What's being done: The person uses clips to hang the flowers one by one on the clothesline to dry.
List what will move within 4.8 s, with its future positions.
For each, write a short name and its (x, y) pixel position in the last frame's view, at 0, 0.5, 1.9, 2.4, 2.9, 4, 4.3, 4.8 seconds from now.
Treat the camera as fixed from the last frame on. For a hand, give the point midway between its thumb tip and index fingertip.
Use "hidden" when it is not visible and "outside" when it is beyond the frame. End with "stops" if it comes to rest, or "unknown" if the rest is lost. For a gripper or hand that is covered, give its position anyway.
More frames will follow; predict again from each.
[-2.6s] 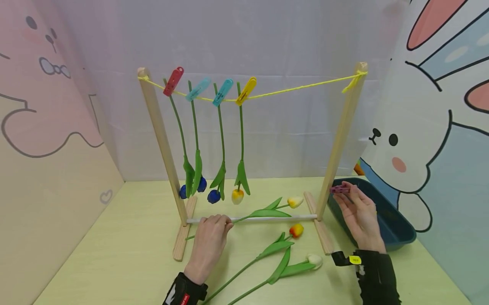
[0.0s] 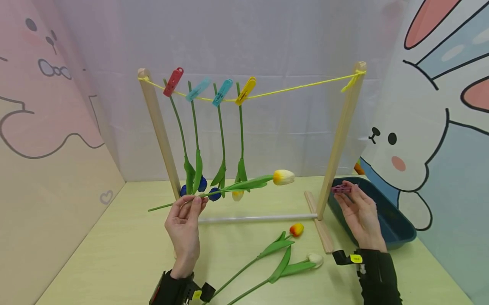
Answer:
yellow and white tulip: (225, 190) (218, 205) hidden hidden (260, 169) (266, 152) stops
purple clip: (341, 189) (341, 188) (342, 155) (337, 134) (329, 113) (286, 82) (277, 87) (272, 90)
right hand: (348, 184) (350, 183) (353, 148) (346, 125) (339, 102) (293, 60) (281, 62) (275, 66)

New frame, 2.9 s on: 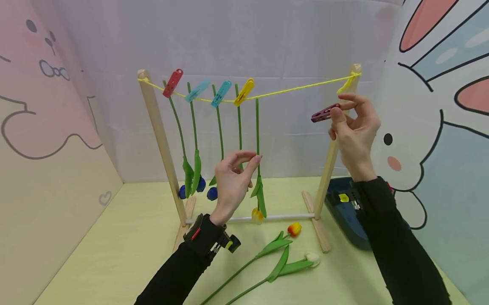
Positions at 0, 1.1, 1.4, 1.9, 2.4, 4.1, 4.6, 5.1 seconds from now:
yellow and white tulip: (258, 169) (264, 152) stops
purple clip: (325, 114) (283, 83) (274, 88) (269, 91) stops
left hand: (253, 162) (265, 138) (265, 137) (264, 137) (261, 165) (238, 245) (238, 245) unknown
right hand: (334, 102) (290, 62) (279, 64) (273, 68) (297, 90) (356, 210) (356, 214) (359, 213)

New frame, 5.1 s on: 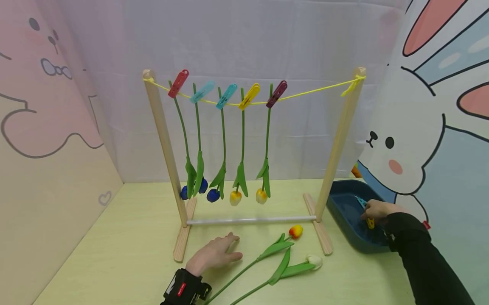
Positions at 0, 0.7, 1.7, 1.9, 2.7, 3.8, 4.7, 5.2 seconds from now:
yellow clip: (371, 223) (368, 209) (359, 195) (350, 198) (338, 199) (337, 194) (343, 192) (344, 192)
right hand: (361, 216) (362, 207) (354, 190) (343, 191) (335, 187) (337, 188) (342, 186) (343, 186)

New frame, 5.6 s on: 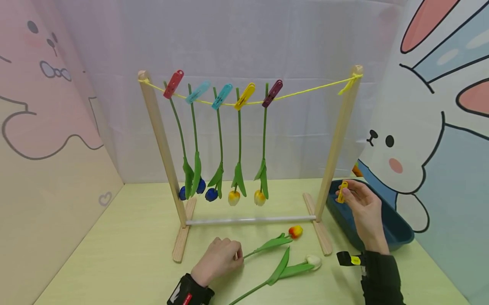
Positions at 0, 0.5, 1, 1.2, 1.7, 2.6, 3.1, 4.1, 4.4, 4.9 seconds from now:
red and orange tulip: (251, 253) (250, 247) (250, 225) (249, 216) (244, 214) (229, 202) (223, 203) (239, 207) (257, 195) (277, 173)
yellow clip: (342, 191) (343, 192) (345, 192) (345, 192) (345, 192) (344, 191) (343, 191) (343, 181) (340, 160) (335, 120)
left hand: (240, 261) (240, 250) (236, 237) (237, 229) (230, 218) (211, 208) (204, 210) (235, 202) (254, 194) (276, 169)
right hand: (341, 186) (342, 186) (345, 186) (345, 186) (344, 187) (343, 186) (343, 185) (346, 177) (346, 157) (342, 118)

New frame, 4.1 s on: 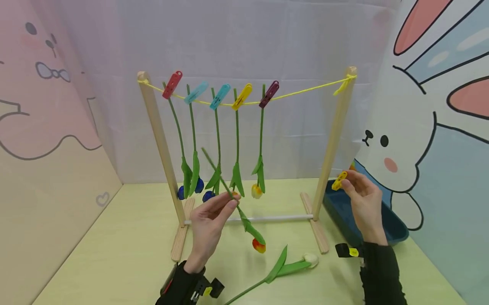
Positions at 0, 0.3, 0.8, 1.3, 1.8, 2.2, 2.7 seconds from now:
red and orange tulip: (237, 206) (255, 194) (274, 173) (280, 160) (284, 151) stops
yellow clip: (339, 180) (336, 159) (330, 120) (321, 102) (309, 82) (299, 88) (296, 93)
left hand: (233, 201) (251, 193) (273, 168) (283, 153) (287, 143) stops
right hand: (342, 176) (342, 156) (338, 118) (330, 94) (317, 71) (306, 77) (301, 81)

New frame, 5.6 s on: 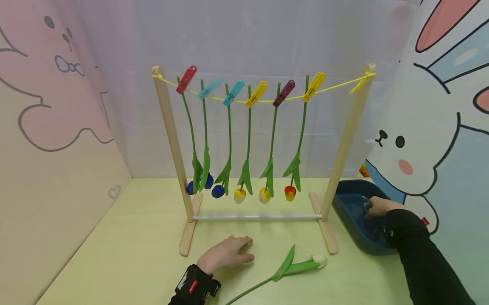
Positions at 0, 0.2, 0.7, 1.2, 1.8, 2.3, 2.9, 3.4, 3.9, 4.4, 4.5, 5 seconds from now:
white tulip: (271, 278) (271, 278) (271, 278) (271, 278) (271, 278) (271, 278) (271, 278) (271, 278) (271, 277) (270, 275) (269, 273) (262, 249)
light blue clip: (367, 207) (366, 206) (364, 211) (369, 191) (367, 186) (349, 199) (341, 201) (343, 201) (341, 203) stops
left hand: (253, 251) (253, 251) (254, 252) (255, 253) (255, 254) (255, 254) (255, 252) (258, 264) (250, 289) (247, 285) (246, 282) (243, 255)
right hand: (363, 213) (362, 214) (361, 218) (370, 195) (367, 185) (356, 190) (341, 196) (345, 195) (343, 194) stops

